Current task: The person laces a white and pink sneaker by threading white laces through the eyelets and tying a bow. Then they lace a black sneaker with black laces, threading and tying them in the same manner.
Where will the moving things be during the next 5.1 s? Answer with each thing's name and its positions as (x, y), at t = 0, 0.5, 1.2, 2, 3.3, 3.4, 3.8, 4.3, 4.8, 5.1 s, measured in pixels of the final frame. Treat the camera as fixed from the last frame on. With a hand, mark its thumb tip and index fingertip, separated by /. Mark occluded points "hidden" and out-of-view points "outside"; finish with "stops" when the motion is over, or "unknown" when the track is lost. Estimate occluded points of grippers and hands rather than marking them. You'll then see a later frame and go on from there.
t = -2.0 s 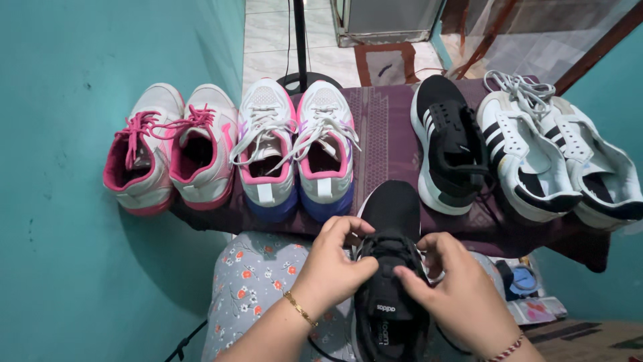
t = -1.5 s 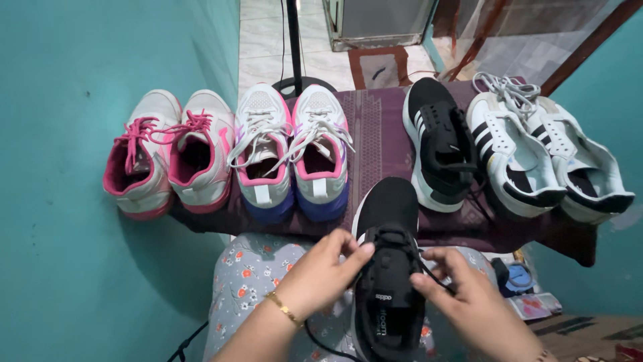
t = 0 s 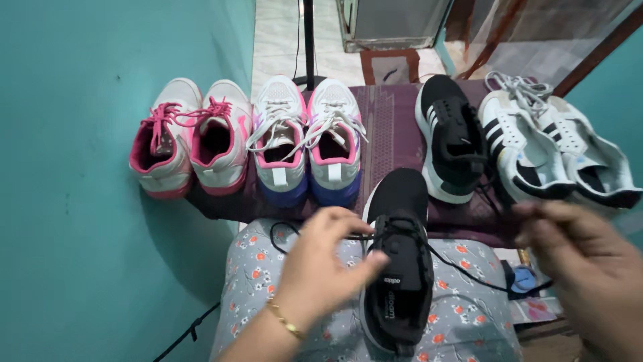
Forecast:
black shoelace: (407, 239) (393, 231) (399, 235) (401, 236) (392, 227) (387, 232) (363, 248) (385, 241) (395, 239) (396, 240)
left hand: (378, 258)/(362, 227) (384, 274)/(374, 221) (399, 283)/(375, 213) (401, 272)/(389, 229) (335, 186)/(345, 186) (297, 175)/(307, 174) (290, 232)/(275, 226) (362, 258)/(351, 242) (399, 263)/(376, 257) (391, 261)/(376, 260)
right hand: (544, 231)/(532, 215) (425, 249)/(419, 238) (417, 262)/(421, 254) (410, 256)/(416, 246) (414, 273)/(437, 216) (412, 275)/(435, 214) (422, 282)/(435, 224) (420, 273)/(423, 236) (416, 248)/(416, 237) (420, 247)/(422, 238)

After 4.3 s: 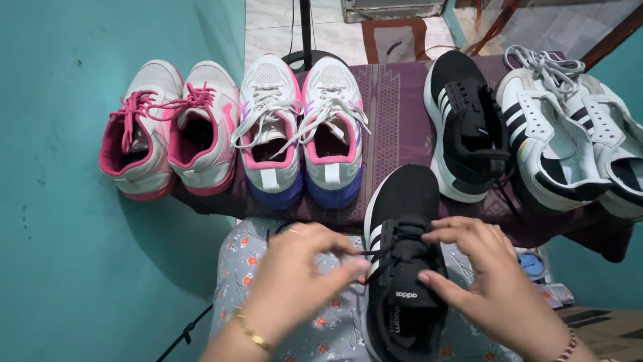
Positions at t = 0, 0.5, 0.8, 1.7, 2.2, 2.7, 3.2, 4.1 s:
black shoelace: (387, 249) (397, 245) (399, 245) (388, 249) (385, 247) (354, 247) (343, 255) (415, 247)
left hand: (361, 270)/(348, 250) (402, 275)/(377, 266) (394, 271)/(377, 269) (370, 256)/(364, 269) (372, 256)/(365, 238) (208, 194)/(233, 229) (147, 186)/(178, 187) (412, 265)/(404, 259)
right hand: (425, 282)/(429, 240) (420, 252)/(421, 240) (425, 251)/(427, 241) (422, 302)/(420, 250) (418, 301)/(426, 229) (422, 303)/(427, 230) (423, 302)/(427, 231) (434, 303)/(438, 238)

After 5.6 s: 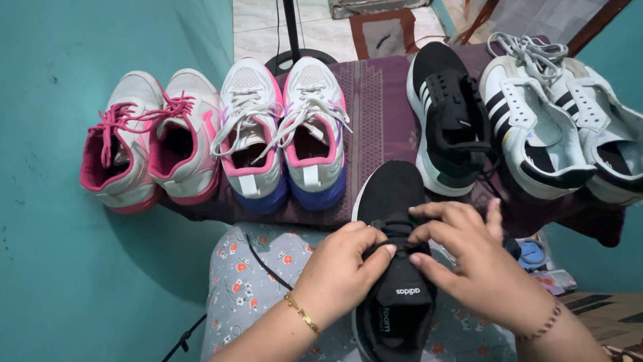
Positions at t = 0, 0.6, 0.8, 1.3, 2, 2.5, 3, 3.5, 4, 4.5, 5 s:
black shoelace: (398, 239) (395, 234) (393, 235) (392, 233) (393, 241) (397, 237) (401, 237) (409, 251) (395, 252) stops
left hand: (390, 250)/(382, 250) (389, 244)/(379, 241) (387, 240)/(379, 239) (380, 241)/(369, 236) (381, 258)/(377, 250) (390, 253)/(381, 249) (396, 258)/(385, 238) (387, 273)/(344, 217) (360, 246)/(339, 273) (357, 256)/(342, 282) (351, 248)/(348, 265)
right hand: (416, 263)/(416, 248) (412, 250)/(415, 235) (409, 260)/(418, 254) (405, 252)/(410, 249) (407, 255)/(411, 250) (408, 256)/(411, 251) (414, 255)/(421, 251) outside/(642, 203) (430, 264)/(433, 255) (465, 265)/(461, 269) (441, 261)/(428, 238)

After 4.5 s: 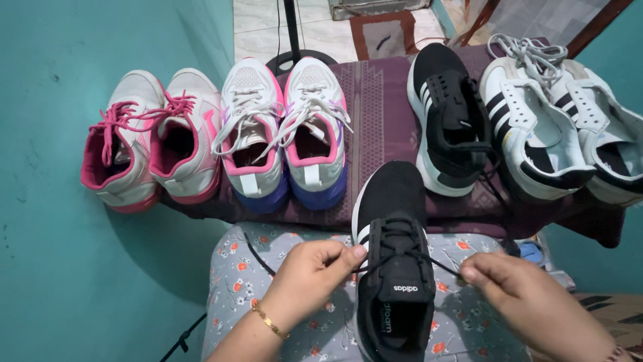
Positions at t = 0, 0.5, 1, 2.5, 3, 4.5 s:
black shoelace: (397, 251) (396, 249) (398, 252) (355, 283) (282, 286) (318, 307)
left hand: (358, 255)/(342, 281) (352, 246)/(349, 264) (257, 280)/(260, 299) (256, 332)/(268, 337) (232, 330)/(249, 330) (289, 295)/(287, 301)
right hand: (465, 265)/(461, 269) (441, 261)/(428, 238) (588, 292)/(580, 261) (395, 258)/(385, 238) (317, 273)/(306, 264) (299, 298)/(298, 286)

